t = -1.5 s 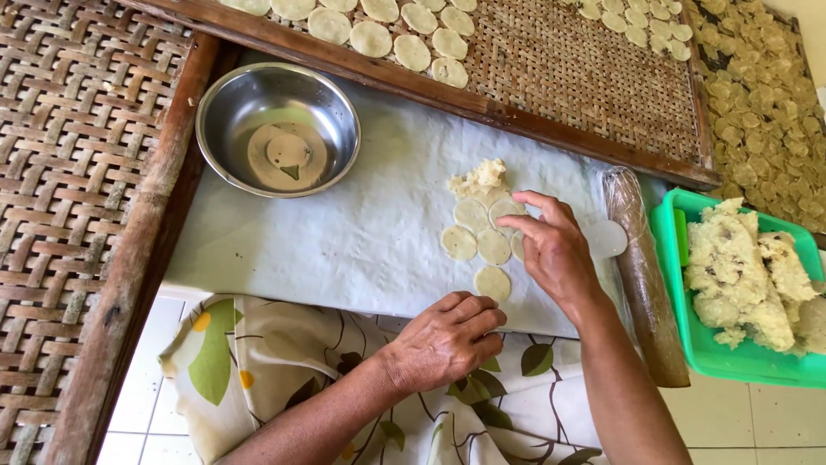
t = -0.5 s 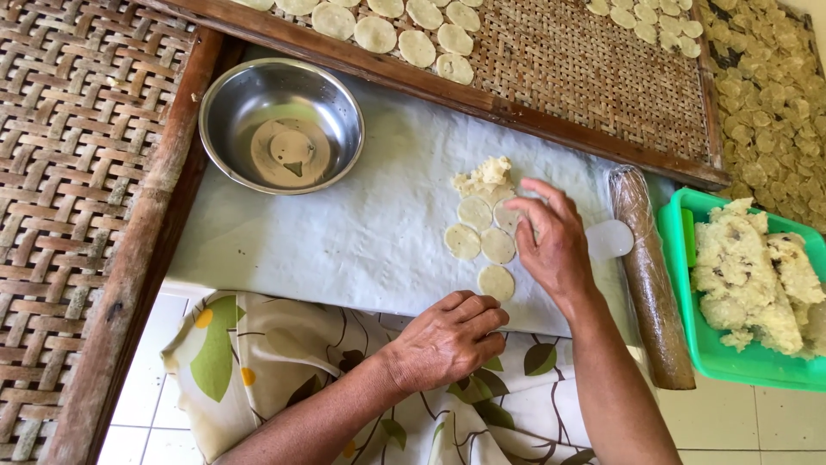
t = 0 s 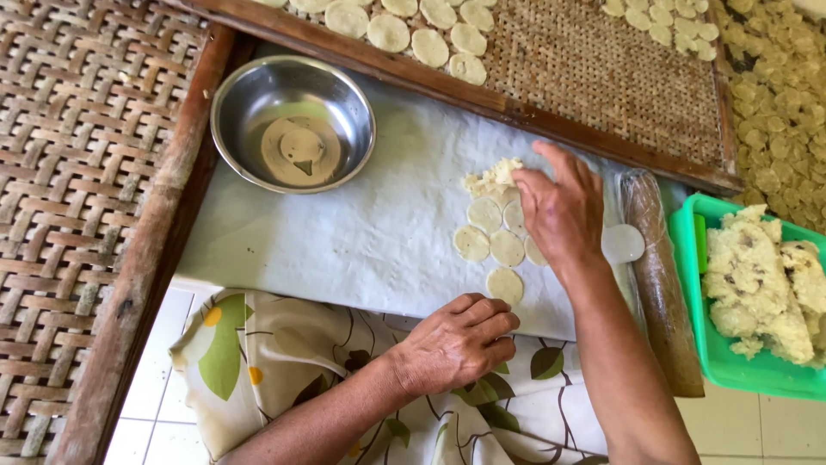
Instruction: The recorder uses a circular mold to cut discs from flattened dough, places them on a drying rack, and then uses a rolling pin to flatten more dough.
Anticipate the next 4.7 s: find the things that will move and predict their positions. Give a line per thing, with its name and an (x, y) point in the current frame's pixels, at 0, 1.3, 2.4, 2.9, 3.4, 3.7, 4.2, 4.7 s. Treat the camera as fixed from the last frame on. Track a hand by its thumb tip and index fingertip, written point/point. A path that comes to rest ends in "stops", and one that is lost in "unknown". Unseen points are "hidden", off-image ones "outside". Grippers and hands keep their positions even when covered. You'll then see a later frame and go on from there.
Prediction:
left hand: (491, 358)/(501, 347) (491, 361)/(503, 347) (496, 365)/(502, 355) (494, 364)/(502, 354) (498, 387)/(501, 379) stops
right hand: (525, 188)/(517, 175) (574, 252)/(553, 227) (531, 169)/(527, 156) (522, 165)/(516, 157) (530, 226)/(532, 220) (506, 260)/(514, 251) (510, 251)/(507, 231) (498, 256)/(500, 226)

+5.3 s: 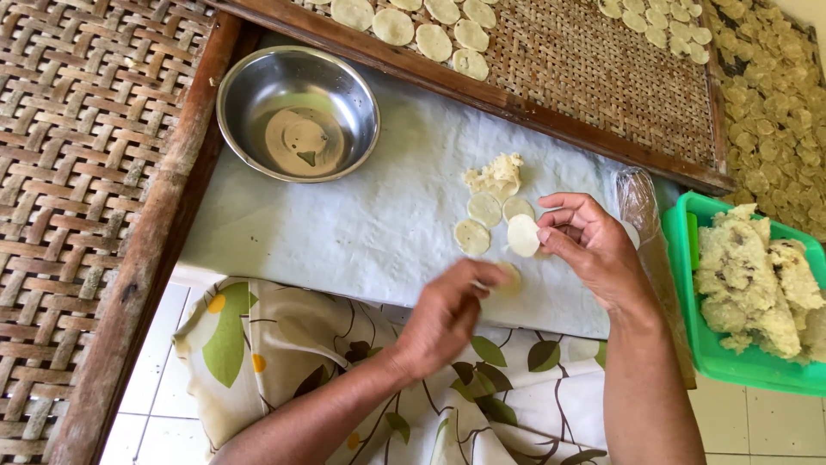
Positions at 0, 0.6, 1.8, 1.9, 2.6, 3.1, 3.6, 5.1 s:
thin round dough disc: (523, 235) (493, 253) (540, 110) (528, 93) (516, 96) (522, 83) (530, 71) (530, 71)
thin round dough disc: (507, 276) (507, 276) (507, 276) (507, 276) (507, 276) (507, 276) (507, 276) (537, 246)
left hand: (476, 310)/(505, 284) (445, 246)/(465, 221) (476, 278)/(488, 265) (477, 281)/(491, 268) (482, 289)/(492, 278) (461, 255)/(464, 237) (316, 123)/(369, 77) (486, 226)/(500, 232)
right hand: (541, 234)/(542, 207) (533, 250)/(522, 229) (559, 107)/(561, 88) (541, 90)/(545, 69) (536, 102)/(538, 80) (551, 98)/(543, 68) (536, 239)/(525, 217) (534, 263)/(538, 240)

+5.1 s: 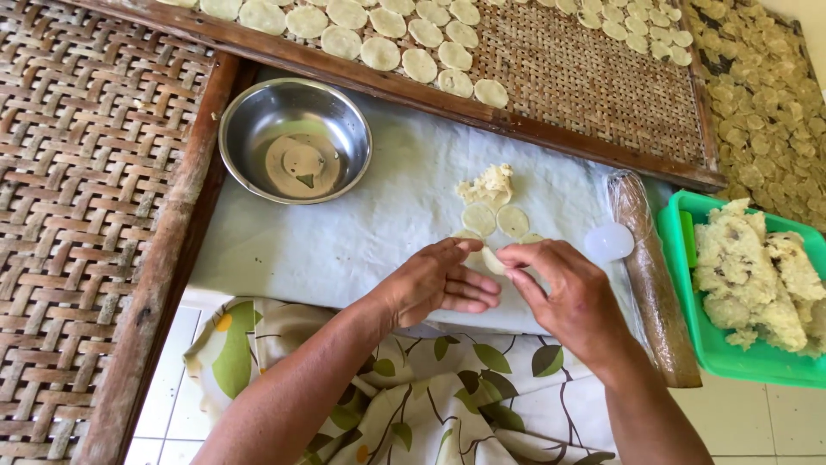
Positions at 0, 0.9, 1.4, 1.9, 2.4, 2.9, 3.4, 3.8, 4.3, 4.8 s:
thin round dough disc: (493, 261) (480, 264) (537, 164) (488, 70) (494, 76) (494, 70) (494, 73) (493, 74) (496, 81) (496, 81)
thin round dough disc: (533, 242) (533, 242) (533, 242) (533, 242) (533, 242) (533, 242) (533, 242) (533, 242) (533, 242) (539, 265)
left hand: (464, 242)/(482, 246) (454, 229)/(474, 223) (453, 231)/(469, 223) (457, 227)/(473, 221) (458, 230)/(474, 225) (458, 230)/(475, 224) (459, 229)/(475, 224) (447, 223)/(465, 217) (443, 221)/(456, 214) (445, 227)/(457, 220)
right hand: (509, 275)/(509, 253) (501, 259)/(500, 221) (560, 154)/(550, 134) (504, 69)/(503, 49) (512, 76)/(510, 59) (510, 72)/(510, 54) (513, 78)/(510, 58) (515, 75)/(504, 58) (534, 169)/(535, 159) (524, 270)/(538, 261)

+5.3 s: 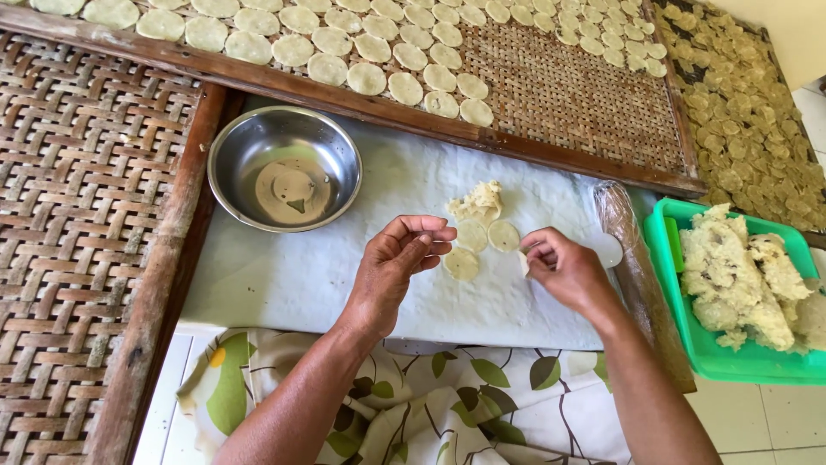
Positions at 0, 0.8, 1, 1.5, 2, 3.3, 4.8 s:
thin round dough disc: (524, 264) (552, 213) (541, 133) (474, 67) (479, 70) (474, 65) (475, 74)
right hand: (528, 262)/(527, 244) (563, 212)/(560, 200) (550, 123)/(547, 115) (487, 62)/(488, 52) (491, 65)/(492, 58) (490, 64)/(490, 55) (489, 255)/(501, 245)

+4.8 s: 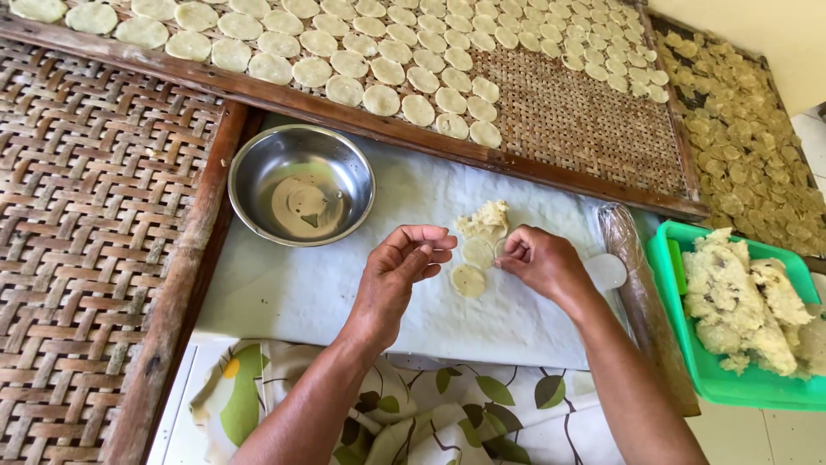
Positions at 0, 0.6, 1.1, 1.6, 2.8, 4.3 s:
thin round dough disc: (505, 252) (508, 257) (545, 227) (515, 79) (491, 74) (487, 53)
left hand: (427, 245)/(441, 237) (429, 248)/(445, 240) (432, 249)/(447, 241) (434, 259)/(446, 255) (433, 269)/(446, 262) (438, 294)/(448, 290)
right hand: (498, 265)/(509, 255) (520, 253)/(515, 239) (557, 223)/(554, 211) (526, 75)/(525, 65) (509, 78)/(506, 69) (497, 63)/(501, 55)

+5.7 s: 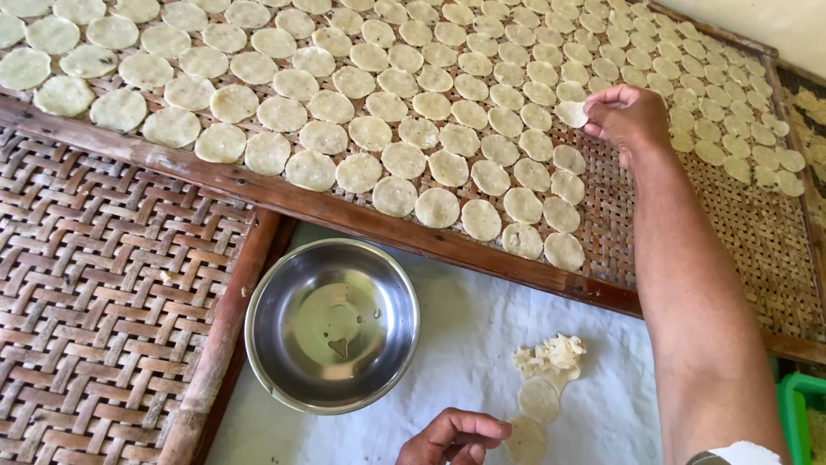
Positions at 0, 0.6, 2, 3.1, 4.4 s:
thin round dough disc: (572, 114) (576, 115) (567, 151) stops
thin round dough disc: (525, 440) (525, 440) outside (569, 111) (568, 125)
left hand: (474, 442)/(488, 433) (476, 435)/(492, 430) (482, 438)/(504, 425) (482, 417)/(500, 413) (484, 422)/(502, 419)
right hand: (593, 108)/(592, 102) (606, 119)/(601, 107) outside/(525, 448) (582, 115)/(584, 101) (587, 133)/(588, 118)

